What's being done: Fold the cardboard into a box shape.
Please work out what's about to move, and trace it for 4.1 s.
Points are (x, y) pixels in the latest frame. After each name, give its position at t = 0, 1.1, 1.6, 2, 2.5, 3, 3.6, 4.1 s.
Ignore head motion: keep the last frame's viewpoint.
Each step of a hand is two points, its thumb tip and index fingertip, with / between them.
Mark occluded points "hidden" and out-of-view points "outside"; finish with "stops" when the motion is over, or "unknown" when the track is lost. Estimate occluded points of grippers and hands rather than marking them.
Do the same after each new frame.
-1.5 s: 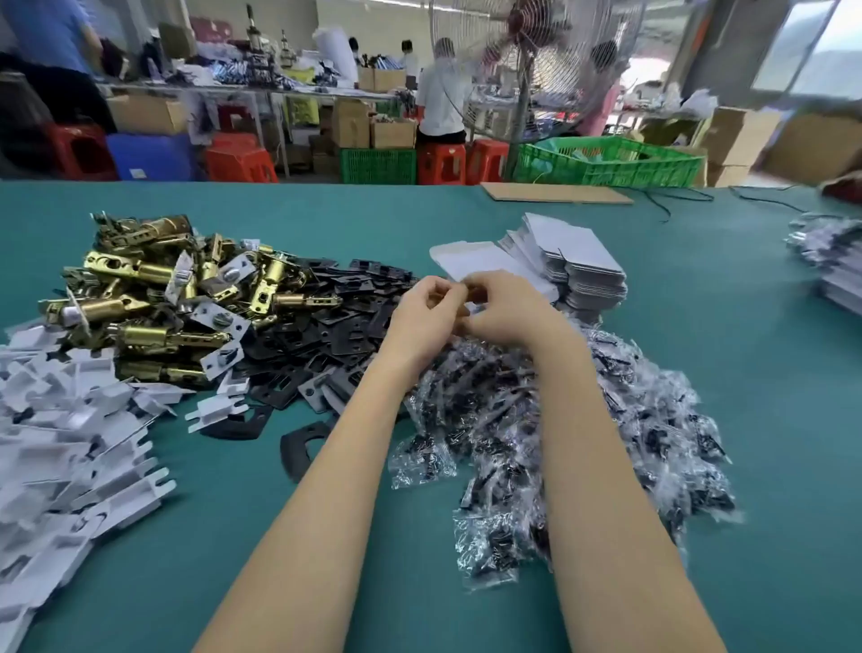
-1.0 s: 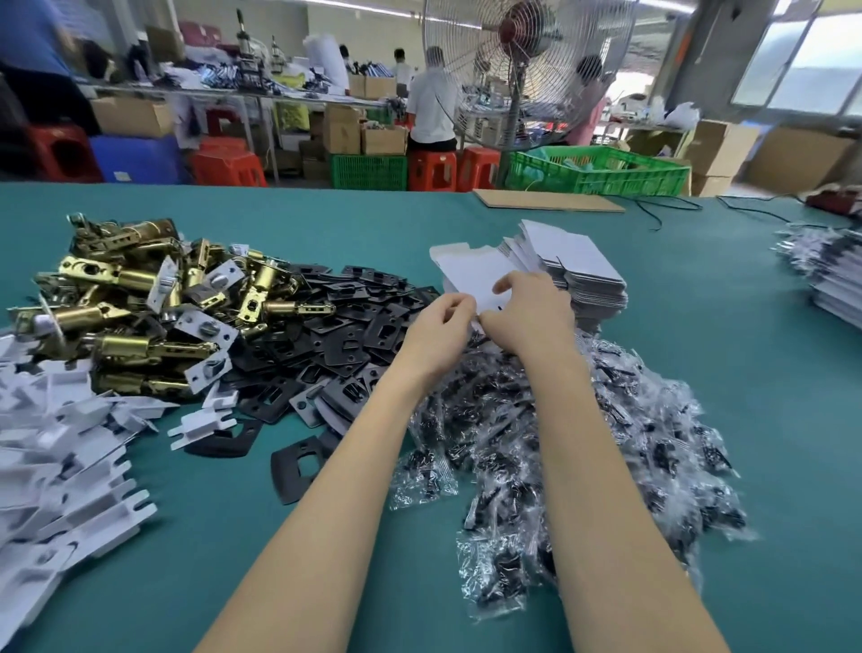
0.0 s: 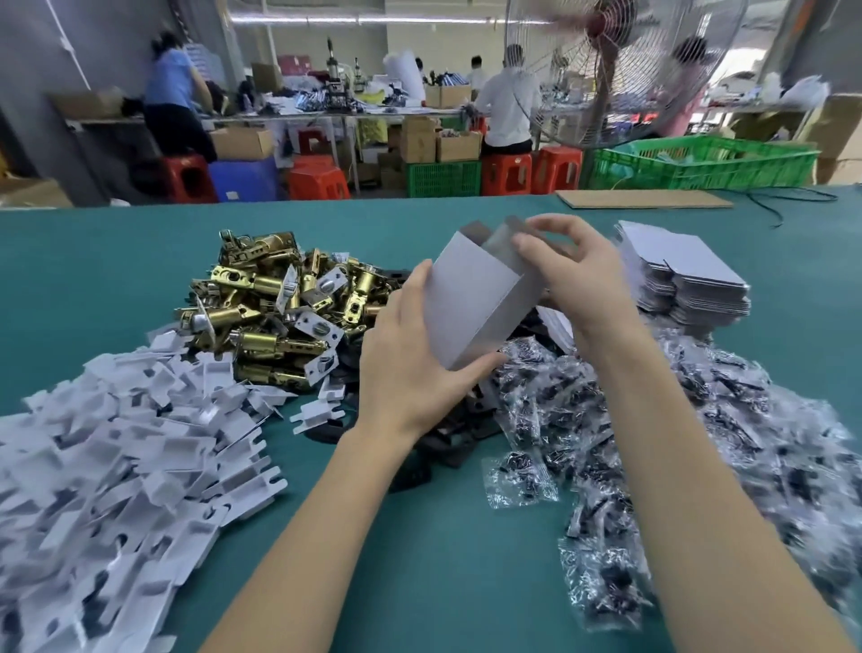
white cardboard box: (478, 296) (451, 338) (419, 336) (428, 352) (434, 361) (436, 364) (460, 353) (474, 351)
left hand: (506, 355)/(427, 265) (432, 303)/(414, 246) (405, 298)/(401, 254) (385, 294)/(395, 278) (390, 284)/(399, 281) (386, 283)/(395, 282) (397, 288)/(407, 289) (413, 295)/(425, 275)
right hand: (517, 238)/(524, 226) (417, 287)/(440, 254) (434, 288)/(438, 263) (437, 289)/(434, 275) (434, 293)/(431, 278) (429, 293)/(424, 276) (443, 277)/(448, 263) (461, 267)/(448, 254)

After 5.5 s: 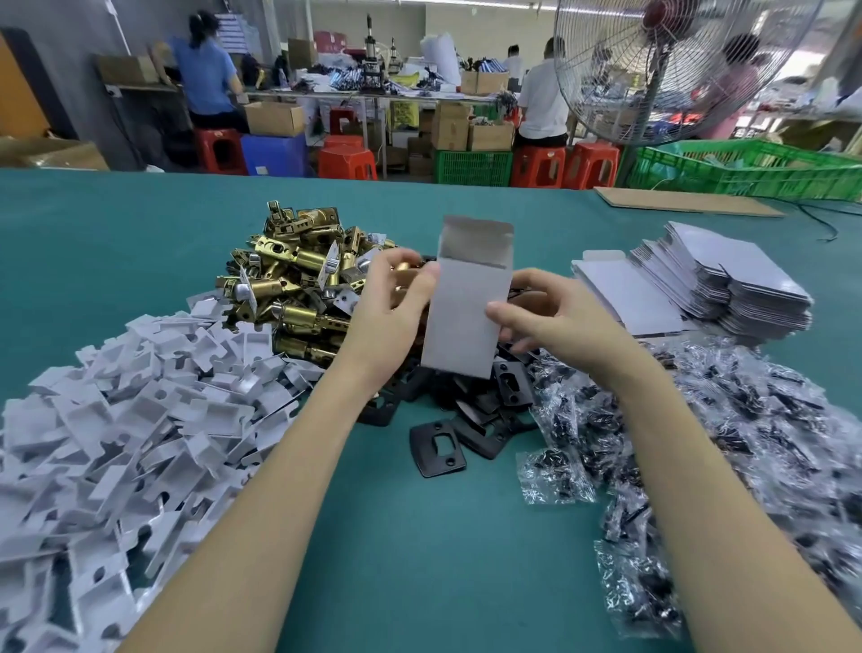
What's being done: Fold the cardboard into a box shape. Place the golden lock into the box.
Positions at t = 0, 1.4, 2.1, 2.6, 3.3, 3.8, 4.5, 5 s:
white cardboard box: (466, 312) (442, 361) (454, 378) (450, 388) (461, 402) (462, 397) (469, 390) (466, 391)
black strike plate: (436, 448) (493, 381) (511, 392) (511, 392) hidden hidden hidden hidden
left hand: (432, 264)/(426, 262) (434, 351)/(406, 320) (409, 315)/(424, 313) (417, 333)/(437, 325) (432, 351)/(444, 347) (411, 330)/(449, 332) (470, 362)/(454, 326) (475, 365)/(454, 331)
right hand: (488, 309)/(486, 295) (477, 359)/(481, 362) (488, 317)/(482, 292) (488, 342)/(481, 321) (494, 354)/(469, 370) (500, 349)/(475, 367) (520, 358)/(533, 366) (342, 297)/(353, 296)

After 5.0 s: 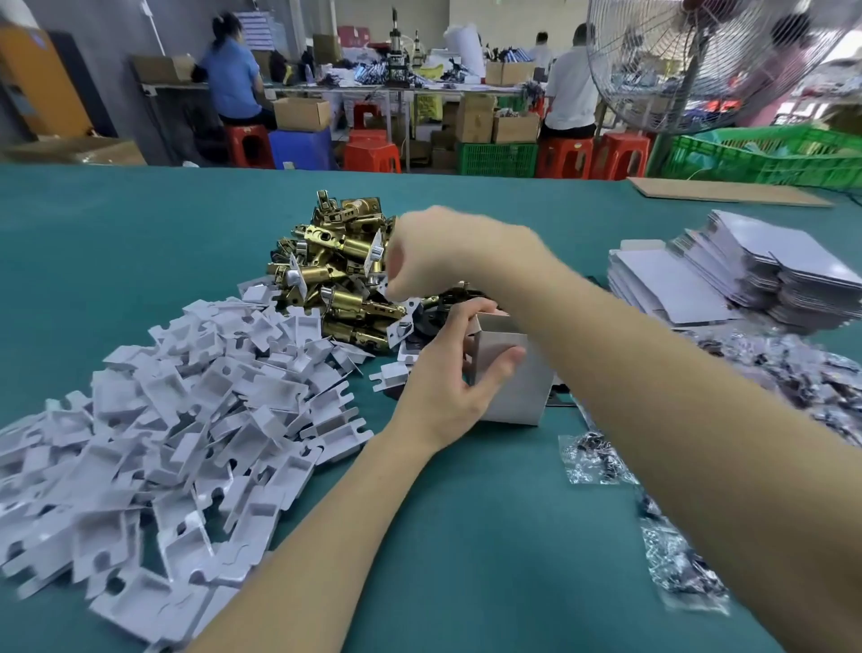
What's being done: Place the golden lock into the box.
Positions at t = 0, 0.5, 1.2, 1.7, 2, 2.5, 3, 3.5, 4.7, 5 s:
white cardboard box: (513, 373) (507, 400) (519, 371) (517, 372) (515, 375) (515, 373) (514, 373) (520, 349) (515, 380) (520, 374)
golden lock latch: (354, 304) (350, 293) (534, 257) (528, 302) (508, 324) (523, 334) (541, 345) (560, 357) hidden hidden
left hand: (523, 347)/(502, 315) (482, 362)/(479, 355) (527, 345)/(504, 305) (522, 347)/(500, 307) (534, 382)/(502, 301) (528, 397)/(497, 307) (527, 395)/(495, 306) (520, 389)/(506, 308) (522, 397)/(501, 312) (526, 403)/(500, 309)
right hand: (392, 281)/(401, 281) (377, 285)/(375, 278) (529, 219)/(523, 202) (515, 274)/(503, 263) (492, 321)/(475, 320) (502, 316)/(490, 329) (508, 331)/(518, 354) (553, 355)/(512, 351) (515, 327)/(500, 339) (539, 314)/(506, 331)

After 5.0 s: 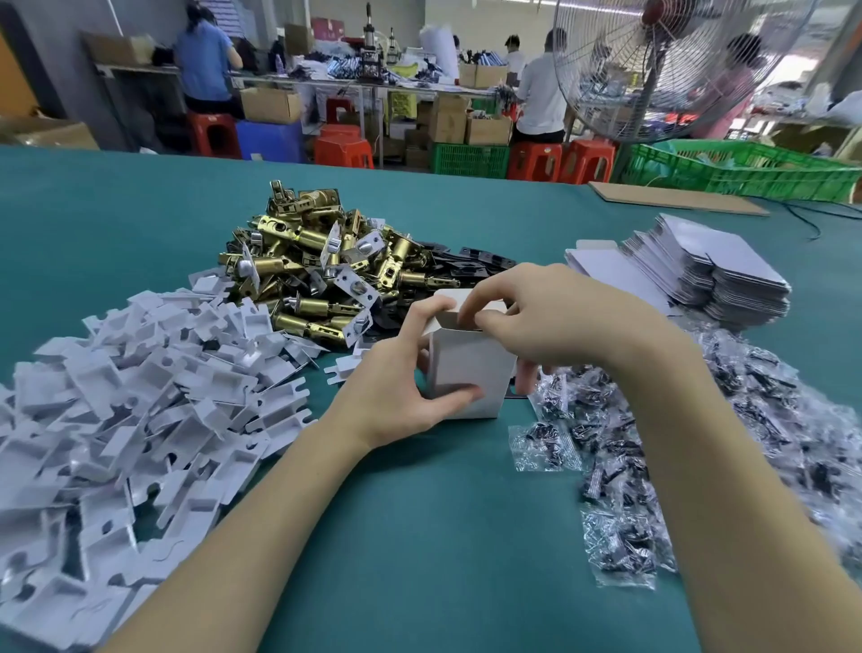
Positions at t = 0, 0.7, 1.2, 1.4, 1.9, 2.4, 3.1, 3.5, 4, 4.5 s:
white cardboard box: (470, 366) (500, 365) (499, 363) (483, 360) (454, 337) (457, 310) (465, 297) (468, 325) (451, 359) (454, 363)
left hand: (476, 394)/(452, 302) (472, 406)/(472, 320) (469, 400)/(474, 321) (472, 400)/(460, 303) (451, 367)/(427, 274) (433, 315)/(438, 328) (438, 347)/(428, 330) (440, 381)/(436, 366) (429, 415)/(436, 389) (428, 414)/(436, 392)
right hand: (486, 307)/(455, 323) (514, 324)/(515, 312) (509, 321)/(507, 306) (498, 291)/(497, 270) (459, 379)/(455, 352) (459, 341)/(451, 346) (448, 351)/(448, 327) (463, 392)/(453, 356) (456, 417)/(450, 389) (460, 422)/(454, 391)

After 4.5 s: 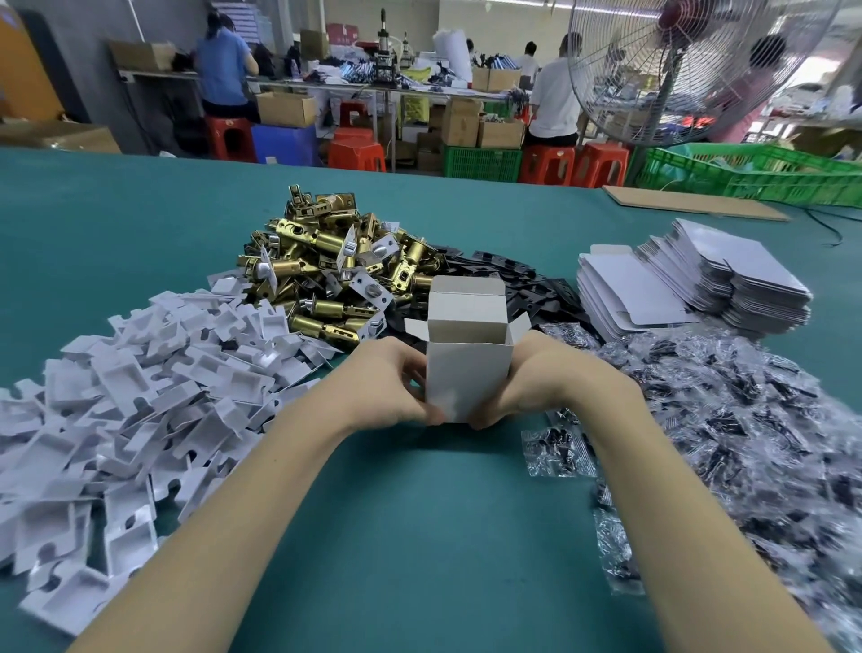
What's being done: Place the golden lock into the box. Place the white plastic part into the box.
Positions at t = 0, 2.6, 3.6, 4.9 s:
white cardboard box: (467, 366) (494, 336) (477, 369) (478, 365)
left hand: (442, 417)/(450, 395) (450, 400)/(448, 367) (474, 390)/(477, 346) (469, 391)/(475, 346)
right hand: (473, 426)/(468, 395) (337, 281)/(312, 288) (451, 315)/(440, 322) (504, 367)/(519, 358)

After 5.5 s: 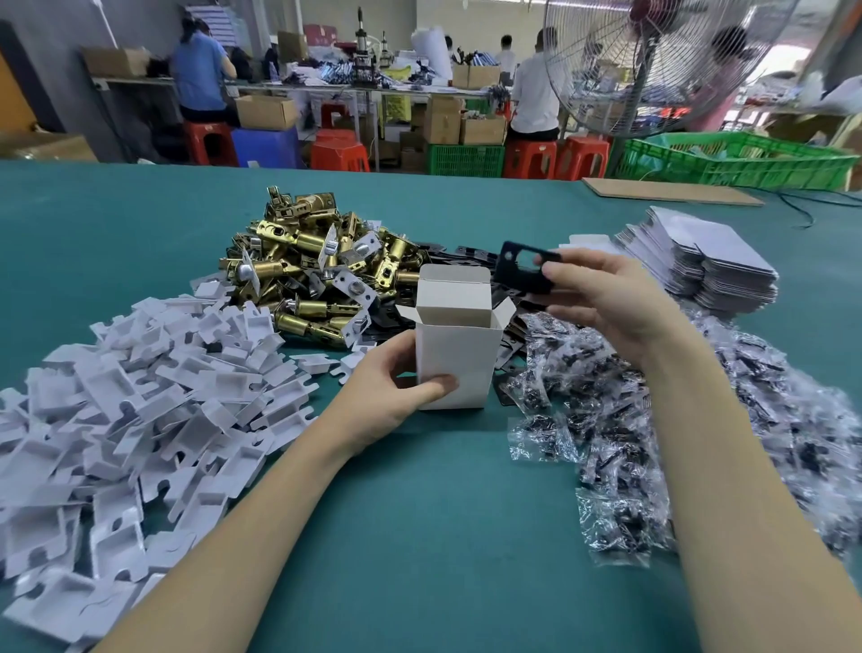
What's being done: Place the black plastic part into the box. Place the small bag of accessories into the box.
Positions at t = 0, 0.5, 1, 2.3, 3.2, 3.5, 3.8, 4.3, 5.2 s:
white cardboard box: (457, 353) (457, 354) (458, 357) (454, 356) (457, 355) (456, 356) (458, 362) (462, 370) (453, 369)
black strike plate: (527, 268) (459, 249) (458, 304) hidden hidden hidden hidden hidden hidden
small clear bag of accessories: (527, 390) (527, 390) (527, 390) (527, 390) (534, 400) (543, 382) (544, 252) (464, 321) hidden
left hand: (453, 379)/(451, 335) (455, 378)/(453, 336) (455, 378)/(453, 336) (453, 380)/(453, 336) (453, 379)/(455, 333) (453, 380)/(456, 333) (449, 397)/(443, 355) (448, 405)/(458, 363) (453, 396)/(446, 357)
right hand: (544, 273)/(541, 264) (489, 250)/(481, 238) (478, 286)/(473, 289) (475, 320)/(459, 336) (510, 394)/(517, 386) (528, 365)/(529, 362) (555, 251)/(559, 250) (472, 302)/(471, 307) (471, 323)/(424, 340)

